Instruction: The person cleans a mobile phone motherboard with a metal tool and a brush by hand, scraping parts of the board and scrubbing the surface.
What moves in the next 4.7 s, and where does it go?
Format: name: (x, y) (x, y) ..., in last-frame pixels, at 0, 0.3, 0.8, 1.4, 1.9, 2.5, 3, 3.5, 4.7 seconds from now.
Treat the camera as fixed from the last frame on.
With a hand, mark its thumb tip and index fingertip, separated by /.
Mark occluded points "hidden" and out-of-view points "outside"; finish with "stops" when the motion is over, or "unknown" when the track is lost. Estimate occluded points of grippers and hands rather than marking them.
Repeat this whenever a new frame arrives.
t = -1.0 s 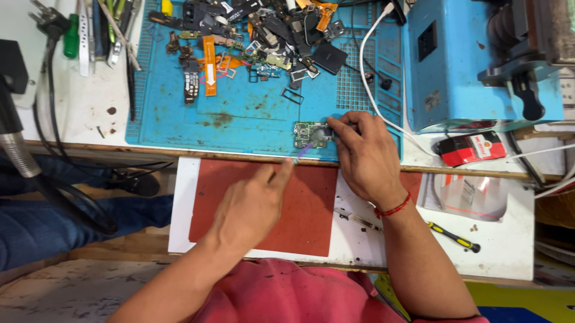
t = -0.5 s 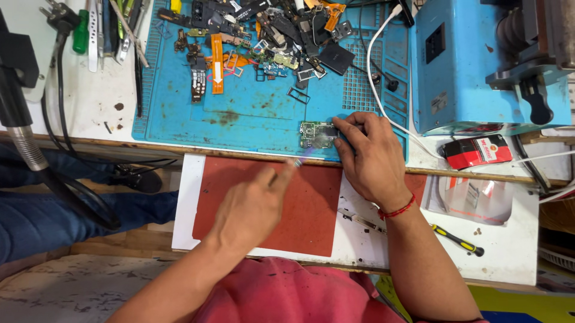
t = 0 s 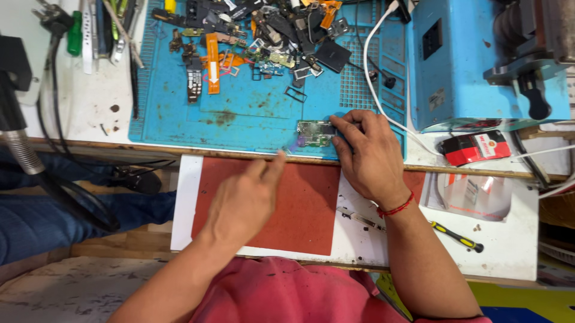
purple and white toothbrush: (287, 151) (303, 158) (302, 158) (284, 145) (287, 147) (284, 149) (298, 152) (299, 150) (305, 154)
left hand: (270, 182)/(281, 154) (274, 183)/(287, 156) (275, 185)/(287, 157) (262, 175)/(272, 148) (269, 175)/(279, 150) (264, 184)/(279, 154) (271, 183)/(286, 153) (273, 182)/(285, 150) (293, 169)/(303, 164)

